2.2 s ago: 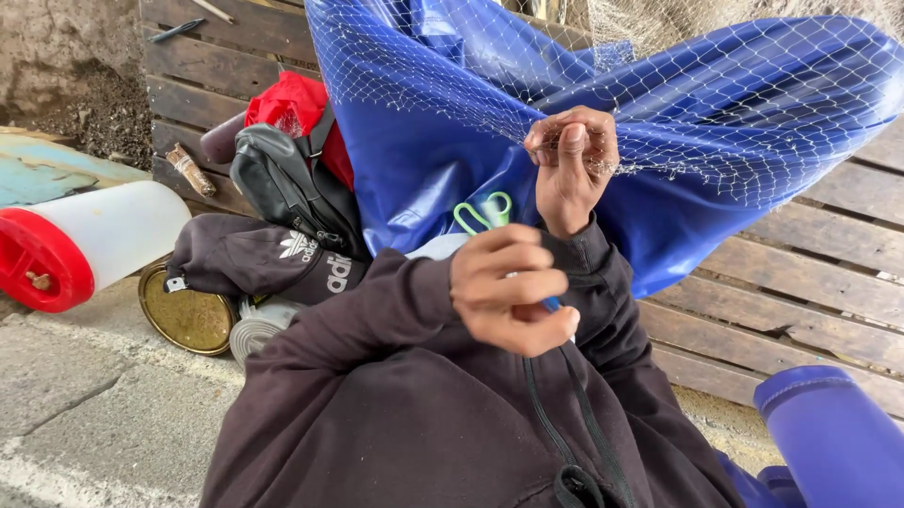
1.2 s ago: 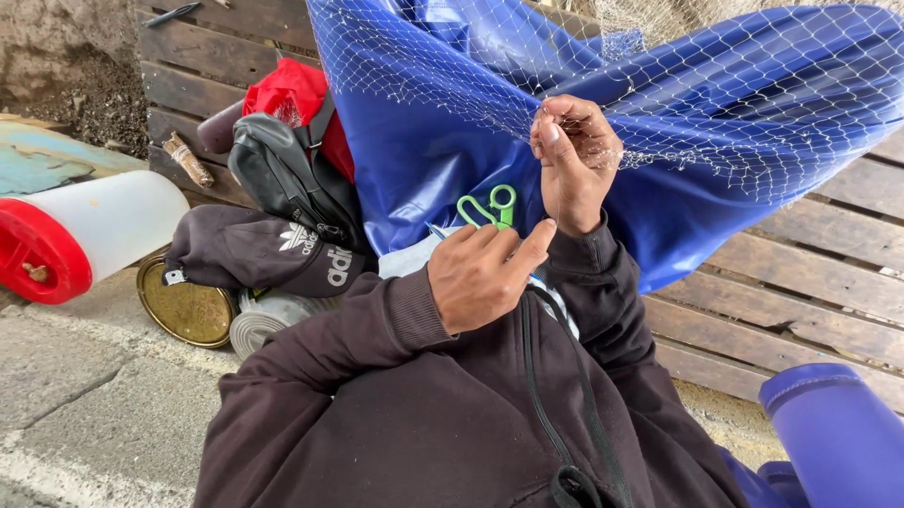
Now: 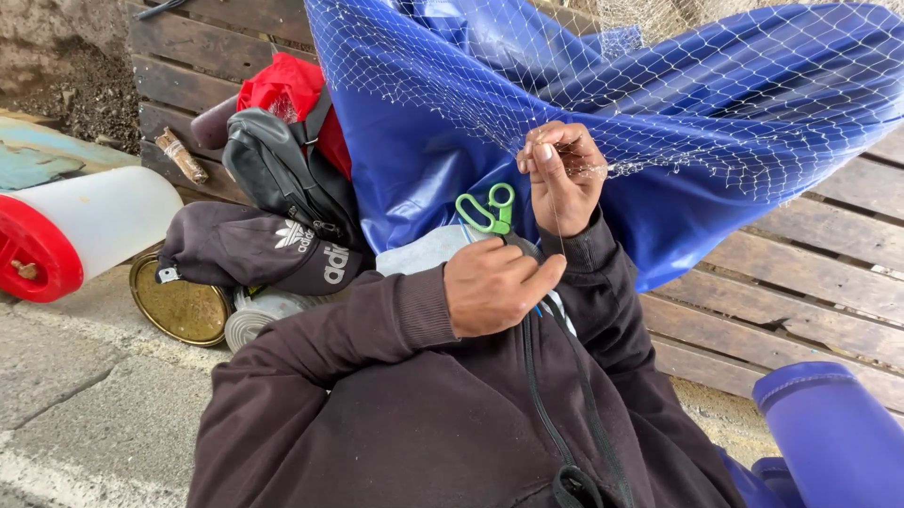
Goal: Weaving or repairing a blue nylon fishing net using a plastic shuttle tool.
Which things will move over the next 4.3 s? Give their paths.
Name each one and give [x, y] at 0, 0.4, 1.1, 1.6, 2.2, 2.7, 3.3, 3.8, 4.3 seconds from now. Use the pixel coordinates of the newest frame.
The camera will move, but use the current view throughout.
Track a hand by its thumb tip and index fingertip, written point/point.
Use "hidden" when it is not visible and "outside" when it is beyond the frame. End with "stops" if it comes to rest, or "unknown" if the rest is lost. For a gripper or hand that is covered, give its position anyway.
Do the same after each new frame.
blue plastic netting shuttle: [506, 275] [511, 277] [435, 126] [536, 98] [422, 210] [534, 246] [549, 224] [551, 220] [553, 238]
nylon fishing net: [605, 113] [607, 116] [619, 109] [628, 109] [620, 108] [607, 108] [599, 112] [598, 113] [592, 107]
left hand: [541, 277]/[561, 261] [548, 286]/[564, 275] [496, 121]/[530, 114] [574, 90]/[584, 85] [519, 191]/[493, 147] [563, 244]/[596, 203] [580, 226]/[613, 178] [578, 222]/[610, 169] [587, 252]/[607, 200]
right hand: [541, 145]/[541, 145] [542, 155]/[543, 155] [544, 153]/[546, 147] [543, 152]/[541, 149] [557, 131]/[557, 130] [553, 135]/[560, 123] [544, 139]/[545, 131] [540, 132]/[535, 117] [540, 154]/[536, 138]

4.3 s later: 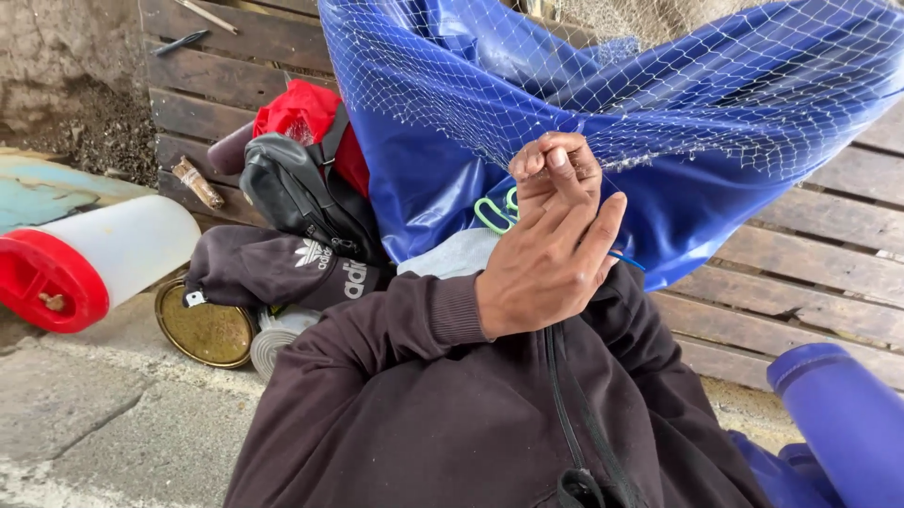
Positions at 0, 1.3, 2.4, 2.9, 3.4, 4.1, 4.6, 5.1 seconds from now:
blue plastic netting shuttle: [579, 236] [563, 251] [536, 91] [543, 71] [543, 72] [579, 154] [489, 277] [512, 283]
nylon fishing net: [605, 110] [606, 117] [629, 114] [626, 113] [627, 114] [622, 112] [616, 116] [609, 119]
left hand: [614, 247]/[630, 196] [593, 259]/[612, 208] [549, 99]/[542, 102] [551, 102]/[532, 101] [555, 103]/[535, 99] [612, 222]/[605, 220] [520, 264]/[537, 245] [547, 283]/[571, 269]

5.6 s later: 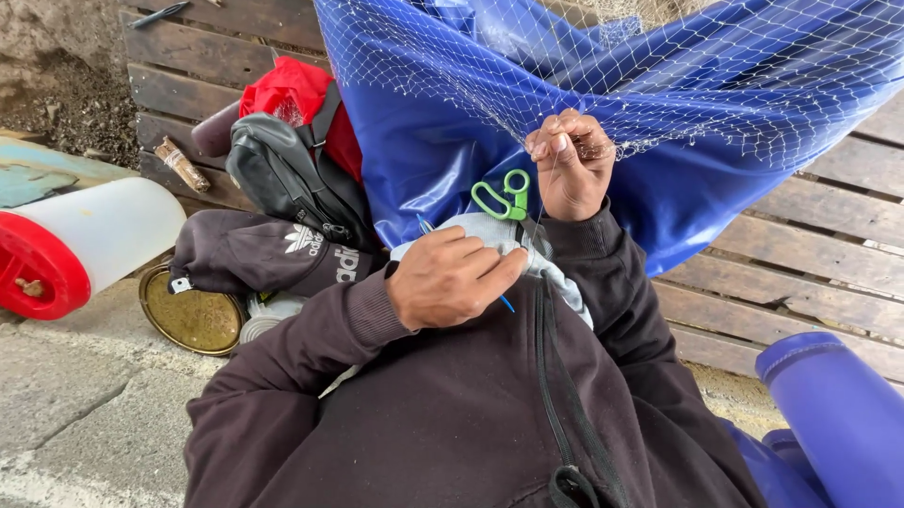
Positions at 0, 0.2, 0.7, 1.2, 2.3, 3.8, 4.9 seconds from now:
blue plastic netting shuttle: [468, 265] [474, 266] [470, 262] [470, 255] outside [531, 19] [575, 105]
nylon fishing net: [607, 102] [607, 101] [611, 99] [614, 100] [628, 96] stops
left hand: [507, 263]/[528, 252] [511, 263]/[537, 251] [505, 259]/[532, 246] [507, 254]/[530, 240] [555, 17]/[571, 1] [566, 46]/[573, 38] [617, 139]/[611, 131]
right hand: [558, 137]/[555, 136] [561, 136]/[554, 132] [564, 138]/[555, 131] [571, 134]/[560, 131] [571, 123]/[567, 129] [572, 118]/[569, 130] [568, 141]/[570, 101]

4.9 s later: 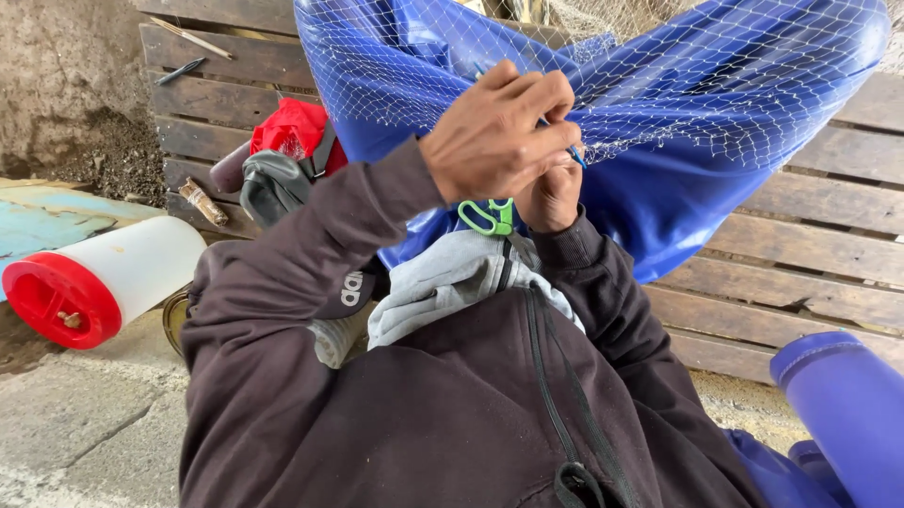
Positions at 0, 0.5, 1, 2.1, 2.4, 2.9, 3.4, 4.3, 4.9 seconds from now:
blue plastic netting shuttle: [531, 117] [437, 236] [431, 259] [450, 219] [457, 118] [477, 109] [478, 103] [511, 105] [536, 101]
left hand: [574, 146]/[568, 138] [475, 265]/[502, 240] [467, 263]/[492, 246] [491, 222]/[504, 199] [476, 120]/[483, 116] [480, 103]/[494, 103] [517, 106]/[506, 102] [562, 115]/[557, 101] [566, 115]/[569, 104]
right hand: [540, 151]/[540, 114] [532, 129]/[521, 131] [528, 138]/[522, 146] [550, 131]/[535, 124] [537, 123]/[532, 125] [536, 124]/[532, 122] [533, 133]/[529, 134] [555, 139]/[552, 138] [560, 136]/[557, 135]

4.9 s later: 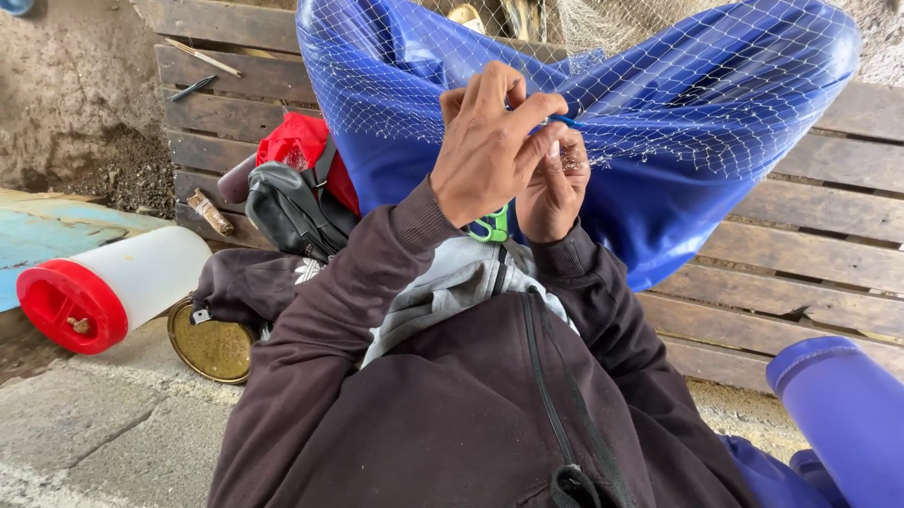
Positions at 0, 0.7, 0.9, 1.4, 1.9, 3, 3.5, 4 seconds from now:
blue plastic netting shuttle: [525, 113] [561, 129] [619, 154] [455, 64] [450, 99] [444, 115] [426, 91] [399, 54]
nylon fishing net: [593, 113] [581, 109] [569, 111] [580, 117] stops
left hand: [554, 125]/[557, 115] [617, 138]/[609, 139] [665, 192]/[674, 197] [506, 82]/[499, 102] [496, 99]/[493, 106] [488, 106]/[486, 104] unknown

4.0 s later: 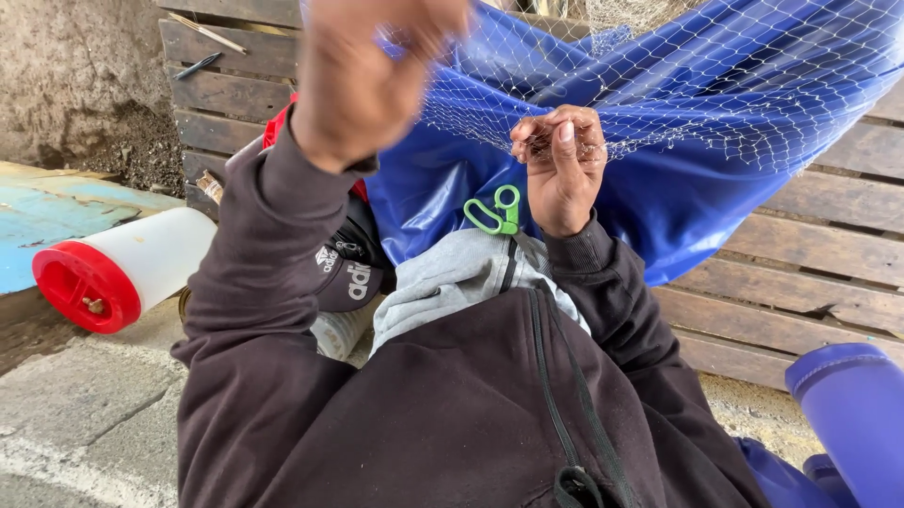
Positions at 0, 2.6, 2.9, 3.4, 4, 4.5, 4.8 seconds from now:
blue plastic netting shuttle: [403, 35] [478, 45] [488, 25] [510, 77] [505, 61] [477, 157] [511, 249]
nylon fishing net: [602, 99] [588, 100] [579, 95] [589, 98] stops
left hand: [452, 3]/[461, 29] [488, 88]/[486, 53] [517, 68]/[502, 77] [537, 117]/[532, 135] [519, 103]/[557, 132] [504, 174]/[544, 199] [534, 245]/[573, 216]
right hand: [565, 124]/[552, 125] [537, 120]/[531, 117] [525, 118]/[528, 114] [525, 126]/[546, 136] [524, 119]/[527, 100] [533, 127]/[537, 130] [583, 135]/[541, 134]

